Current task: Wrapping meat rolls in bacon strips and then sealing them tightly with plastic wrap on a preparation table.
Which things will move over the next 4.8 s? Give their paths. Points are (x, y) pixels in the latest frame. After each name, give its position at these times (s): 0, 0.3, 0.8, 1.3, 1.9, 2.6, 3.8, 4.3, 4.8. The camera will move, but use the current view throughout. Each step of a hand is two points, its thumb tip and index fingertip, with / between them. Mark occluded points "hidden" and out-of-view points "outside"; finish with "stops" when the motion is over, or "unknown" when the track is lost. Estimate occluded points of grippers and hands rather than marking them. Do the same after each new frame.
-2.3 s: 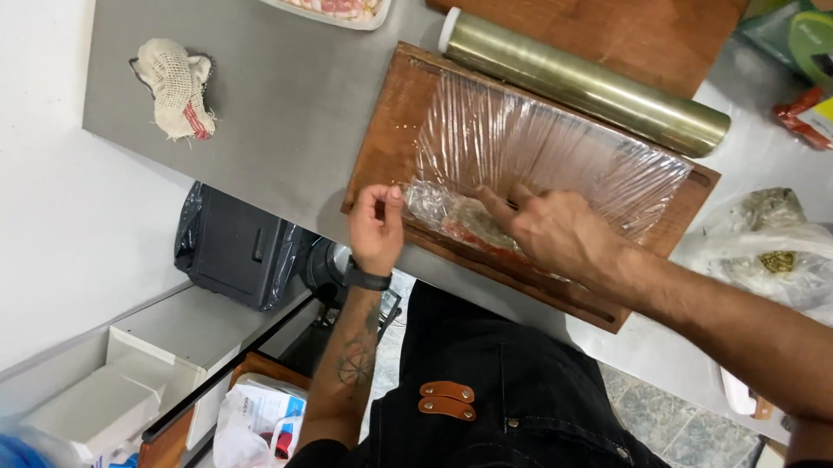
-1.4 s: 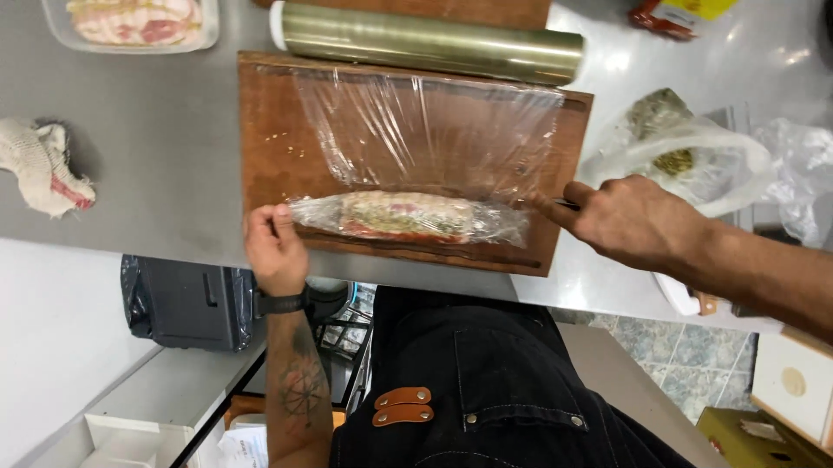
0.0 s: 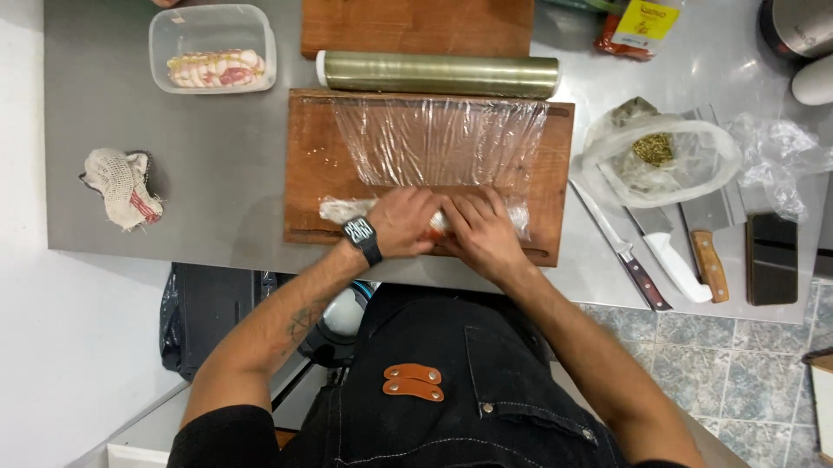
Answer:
seasoned meat roll in plastic wrap: (440, 220) (430, 245) (426, 220) (430, 220) (426, 220) (422, 221) (236, 250) (199, 245) (165, 239)
left hand: (432, 245)/(444, 199) (418, 272)/(434, 225) (402, 233)/(416, 196) (384, 241)/(389, 197) (364, 229)/(370, 207) (362, 219)/(362, 211) (229, 294)/(227, 300) (194, 283)/(208, 293) (176, 276)/(189, 279)
right hand: (442, 234)/(443, 198) (441, 259)/(433, 227) (449, 239)/(444, 203) (465, 247)/(479, 213) (477, 242)/(482, 213) (481, 218)/(485, 216) (236, 205)/(247, 200) (192, 202)/(201, 198) (130, 208)/(134, 199)

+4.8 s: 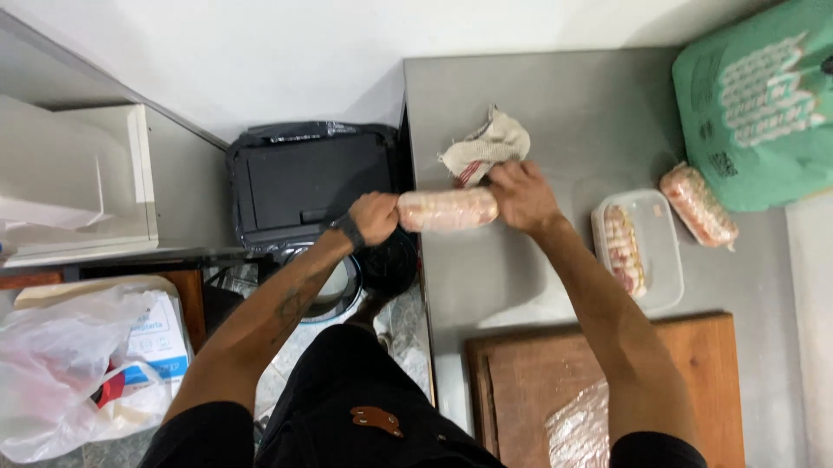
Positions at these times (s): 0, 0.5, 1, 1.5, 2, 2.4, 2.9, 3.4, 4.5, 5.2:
seasoned meat roll in plastic wrap: (448, 209) (511, 156) (468, 314) (462, 236) (454, 162) (465, 280) (461, 200) (457, 192) (459, 149) (467, 258)
white cloth with red stripe: (485, 146) (577, 112) (576, 119) stops
left hand: (399, 208)/(394, 216) (466, 166)/(463, 175) (419, 314)/(415, 324) (415, 246)/(411, 257) (405, 161)/(409, 166) (410, 275)/(417, 275) (411, 197)/(411, 195) (407, 188)/(413, 197) (411, 148)/(417, 163) (413, 253)/(418, 265)
right hand: (490, 194)/(497, 192) (569, 139)/(571, 146) (520, 313)/(526, 318) (523, 240)/(522, 248) (502, 165)/(510, 172) (516, 284)/(519, 290) (514, 203)/(512, 208) (506, 192)/(510, 199) (503, 144)/(507, 155) (524, 266)/(519, 273)

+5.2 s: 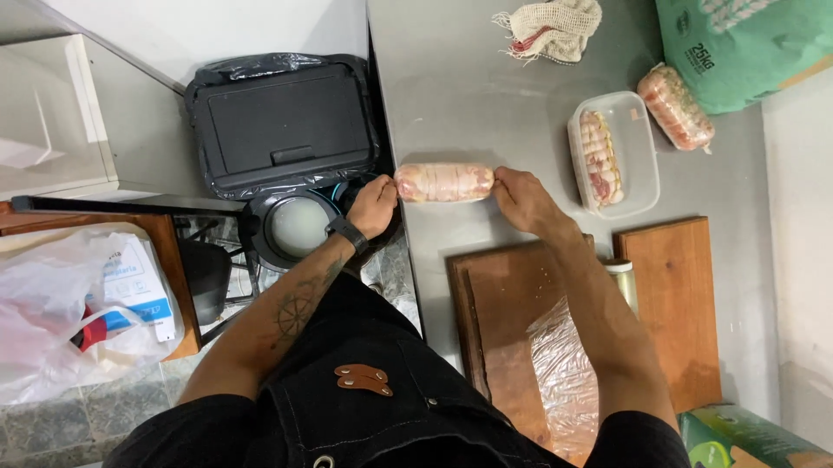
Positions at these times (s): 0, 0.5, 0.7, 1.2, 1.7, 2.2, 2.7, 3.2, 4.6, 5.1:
seasoned meat roll in plastic wrap: (444, 182) (440, 129) (436, 91) (442, 154) (443, 170) (430, 71) (446, 181) (442, 124) (438, 114) (434, 129)
left hand: (389, 182)/(396, 196) (386, 131)/(389, 144) (380, 88)/(379, 105) (387, 159)/(389, 169) (388, 176)/(391, 183) (376, 80)/(375, 95) (395, 191)/(391, 198) (391, 120)/(383, 137) (386, 123)/(386, 118) (386, 145)/(378, 150)
right hand: (502, 184)/(497, 194) (497, 129)/(495, 129) (491, 86)/(487, 91) (496, 152)/(494, 160) (496, 170)/(491, 168) (483, 68)/(478, 72) (499, 181)/(495, 181) (498, 124)/(489, 123) (492, 105)/(484, 103) (486, 124)/(484, 122)

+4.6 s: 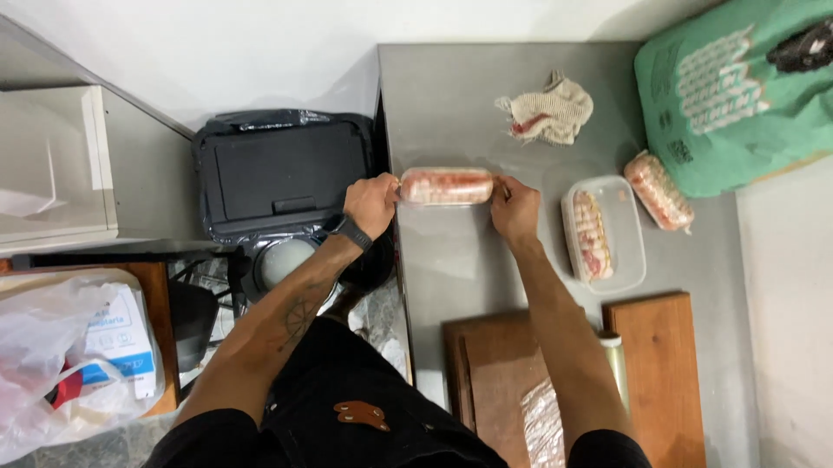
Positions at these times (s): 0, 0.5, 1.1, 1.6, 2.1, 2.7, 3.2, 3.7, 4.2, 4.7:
seasoned meat roll in plastic wrap: (446, 186) (442, 201) (443, 199) (444, 188) (445, 230) (442, 181) (442, 213) (441, 139) (448, 220) (443, 190)
left hand: (394, 190)/(395, 186) (394, 211)/(386, 216) (390, 194)/(392, 200) (395, 201)/(392, 206) (394, 233)/(395, 237) (393, 187)/(390, 196) (391, 210)/(392, 221) (391, 131)/(392, 144) (398, 217)/(394, 237) (393, 178)/(396, 198)
right hand: (498, 183)/(491, 180) (492, 201)/(490, 198) (494, 196)/(488, 192) (494, 186)/(491, 186) (495, 229)/(493, 225) (494, 177)/(488, 179) (493, 216)/(491, 212) (491, 139)/(488, 138) (500, 214)/(494, 217) (494, 194)/(490, 192)

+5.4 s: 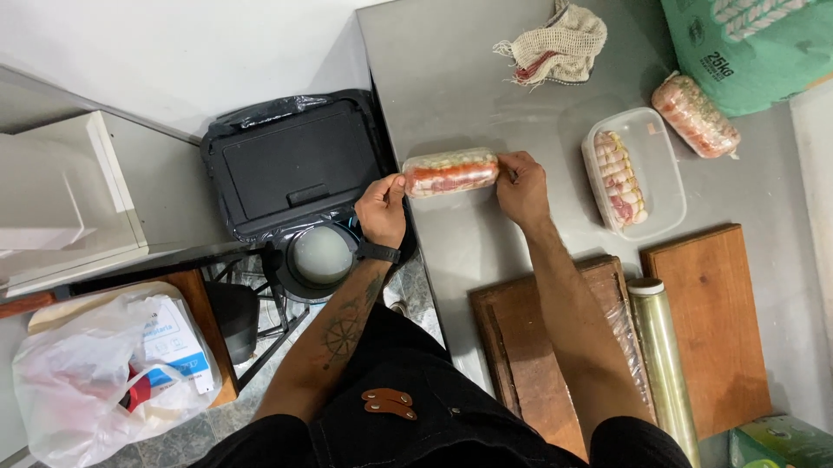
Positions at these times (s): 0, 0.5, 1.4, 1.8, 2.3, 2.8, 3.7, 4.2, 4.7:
seasoned meat roll in plastic wrap: (450, 173) (451, 173) (558, 222) (730, 165) (666, 148) (669, 137) (676, 136) (667, 144) (667, 144)
left hand: (399, 176)/(402, 175) (428, 184)/(405, 177) (544, 216)/(520, 189) (712, 145)/(698, 122) (674, 130)/(645, 115) (668, 115)/(653, 110) (691, 61)/(694, 63) (722, 70)/(725, 94) outside
right hand: (498, 167)/(486, 158) (499, 179)/(495, 161) (604, 248)/(610, 245) (777, 191)/(786, 199) (723, 160)/(708, 172) (725, 154)/(710, 159) (781, 148)/(776, 130) outside (531, 395)/(528, 398)

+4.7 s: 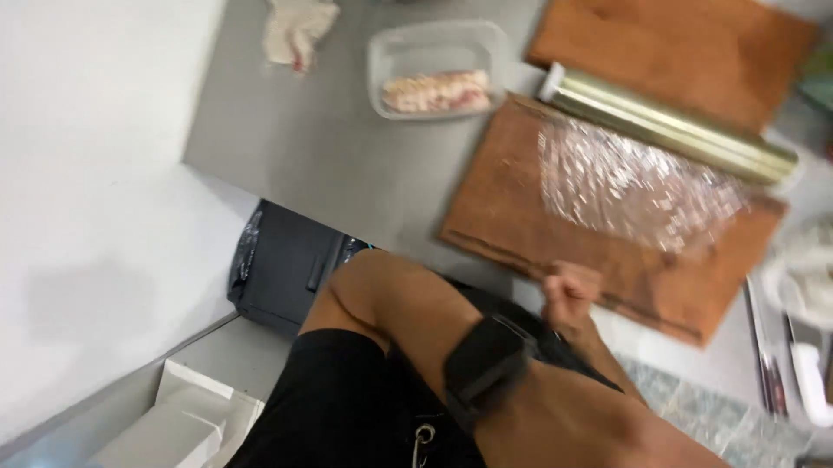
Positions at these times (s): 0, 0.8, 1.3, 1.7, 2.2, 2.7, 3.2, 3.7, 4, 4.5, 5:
tied bacon-wrapped meat roll: (436, 92) (436, 92) (436, 92) (436, 92) (436, 92) (436, 92) (453, 96) (452, 94) (447, 82) (465, 81) (633, 213)
sheet of clear plastic wrap: (631, 186) (651, 201) (634, 210) (614, 238) (610, 230) stops
roll of plastic wrap: (669, 125) (669, 125) (684, 145) (706, 161) (718, 142) stops
left hand: (808, 456)/(752, 420) (584, 234)/(578, 216) (554, 238)/(539, 230) (495, 313)/(495, 305) (467, 336)/(457, 332) (435, 141)/(424, 103) (440, 130)/(441, 86) (423, 110)/(437, 81) (424, 104)/(432, 78) (439, 85)/(441, 80) (607, 213)/(609, 204)
right hand: (555, 271)/(551, 277) (725, 271)/(728, 261) (716, 309)/(733, 311) (667, 382)/(679, 382) (644, 417)/(646, 414) (530, 202)/(537, 168) (470, 114)/(464, 76) (484, 107)/(466, 74) (468, 100)/(469, 80) (503, 88)/(497, 87) (682, 237)/(653, 220)

